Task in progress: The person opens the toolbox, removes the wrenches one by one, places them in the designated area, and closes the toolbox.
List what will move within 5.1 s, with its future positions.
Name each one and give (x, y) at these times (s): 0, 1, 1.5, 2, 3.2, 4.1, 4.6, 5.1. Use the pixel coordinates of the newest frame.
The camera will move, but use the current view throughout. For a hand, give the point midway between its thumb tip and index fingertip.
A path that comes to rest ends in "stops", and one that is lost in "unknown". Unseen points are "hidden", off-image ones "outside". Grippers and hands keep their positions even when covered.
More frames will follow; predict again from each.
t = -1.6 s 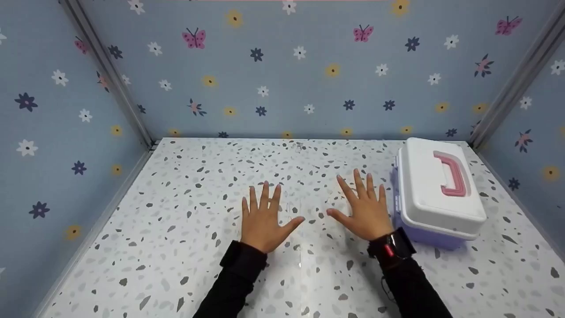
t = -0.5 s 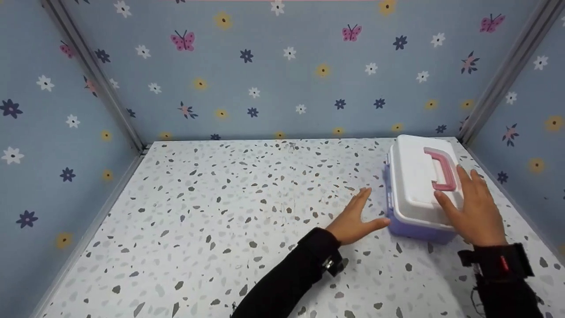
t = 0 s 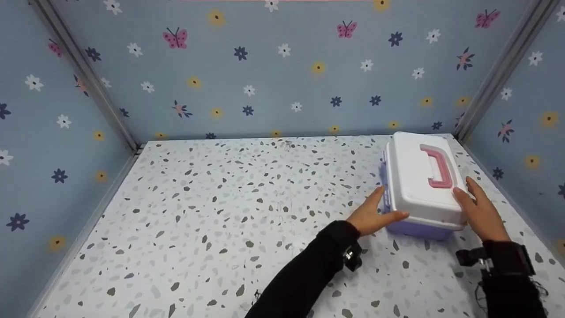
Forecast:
purple toolbox with white lid and pink handle: (423, 186) (418, 185) (408, 185) (390, 185) (342, 192) (313, 202) (306, 208) (306, 209)
left hand: (393, 193) (391, 193) (379, 192) (363, 193) (308, 197) (276, 211) (268, 216) (276, 209)
right hand: (455, 178) (441, 180) (429, 181) (411, 182) (362, 188) (334, 202) (327, 208) (338, 198)

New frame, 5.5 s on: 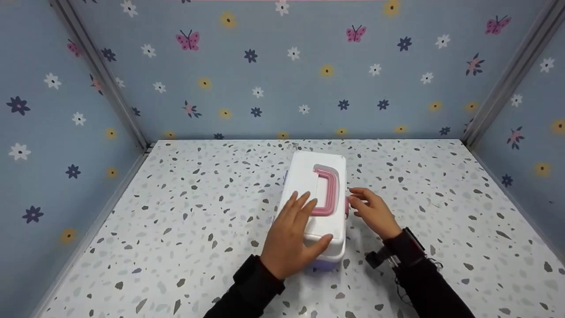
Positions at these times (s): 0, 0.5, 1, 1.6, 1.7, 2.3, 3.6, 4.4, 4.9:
left hand: (317, 214) (328, 226) stops
right hand: (343, 189) (339, 196) (337, 200) (337, 201) (338, 200) (343, 193) (345, 203) (337, 209) (335, 208)

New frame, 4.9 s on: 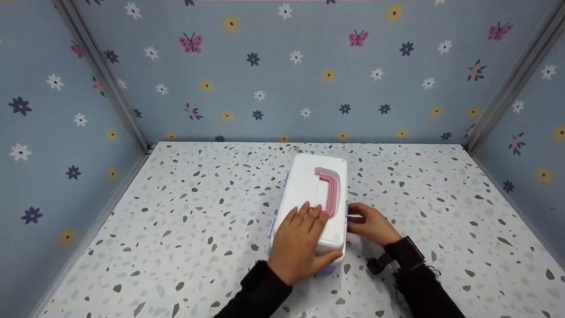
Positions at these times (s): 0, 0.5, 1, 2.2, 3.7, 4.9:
purple toolbox with white lid and pink handle: (312, 212) (311, 212) (311, 212) (308, 207) (302, 207) (290, 207)
left hand: (328, 228) (335, 230) (342, 245) (330, 223) (248, 185) (205, 188)

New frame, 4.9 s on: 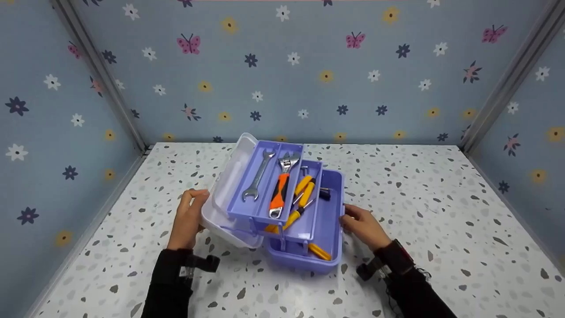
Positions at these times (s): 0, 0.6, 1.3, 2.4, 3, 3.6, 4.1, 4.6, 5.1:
silver open-ended wrench: (260, 175) (260, 175) (260, 175) (260, 175) (260, 175) (260, 175) (260, 175) (240, 178) (242, 176)
left hand: (203, 188) (198, 200) (202, 212) (202, 216) (189, 202) (196, 167) (231, 161) (228, 179) (227, 181)

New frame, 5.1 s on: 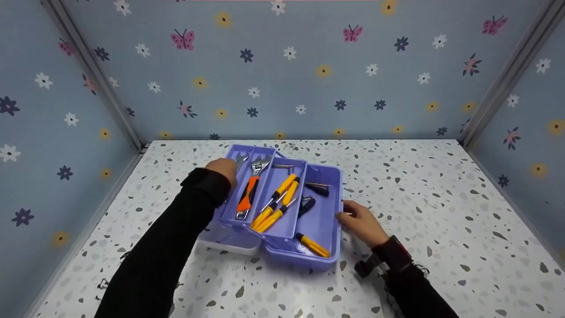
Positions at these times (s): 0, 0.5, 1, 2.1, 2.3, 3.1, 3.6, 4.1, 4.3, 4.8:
silver open-ended wrench: (232, 177) (232, 174) (219, 165) (322, 210) (322, 211) (342, 201) (370, 183) (377, 179) (375, 187) (369, 198)
left hand: (224, 179) (223, 173) (215, 163) (310, 218) (311, 222) (235, 181) (202, 186) (202, 191) stops
right hand: (330, 205) (330, 204) (335, 197) (308, 216) (308, 217) (331, 201) (359, 182) (367, 176) (366, 182) (362, 191)

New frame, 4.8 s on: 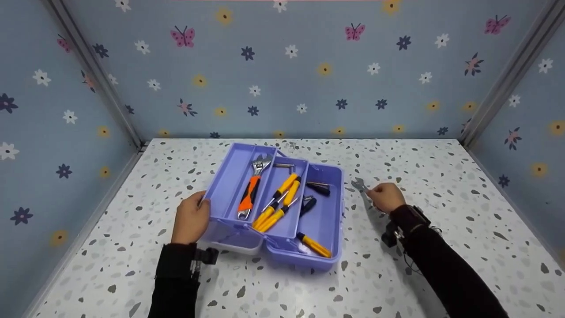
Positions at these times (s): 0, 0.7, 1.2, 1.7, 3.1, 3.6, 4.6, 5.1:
left hand: (203, 191) (203, 191) (203, 191) (203, 191) (213, 172) (250, 163) (246, 191) (244, 180)
right hand: (363, 191) (363, 200) (364, 210) (350, 183) (329, 199) stops

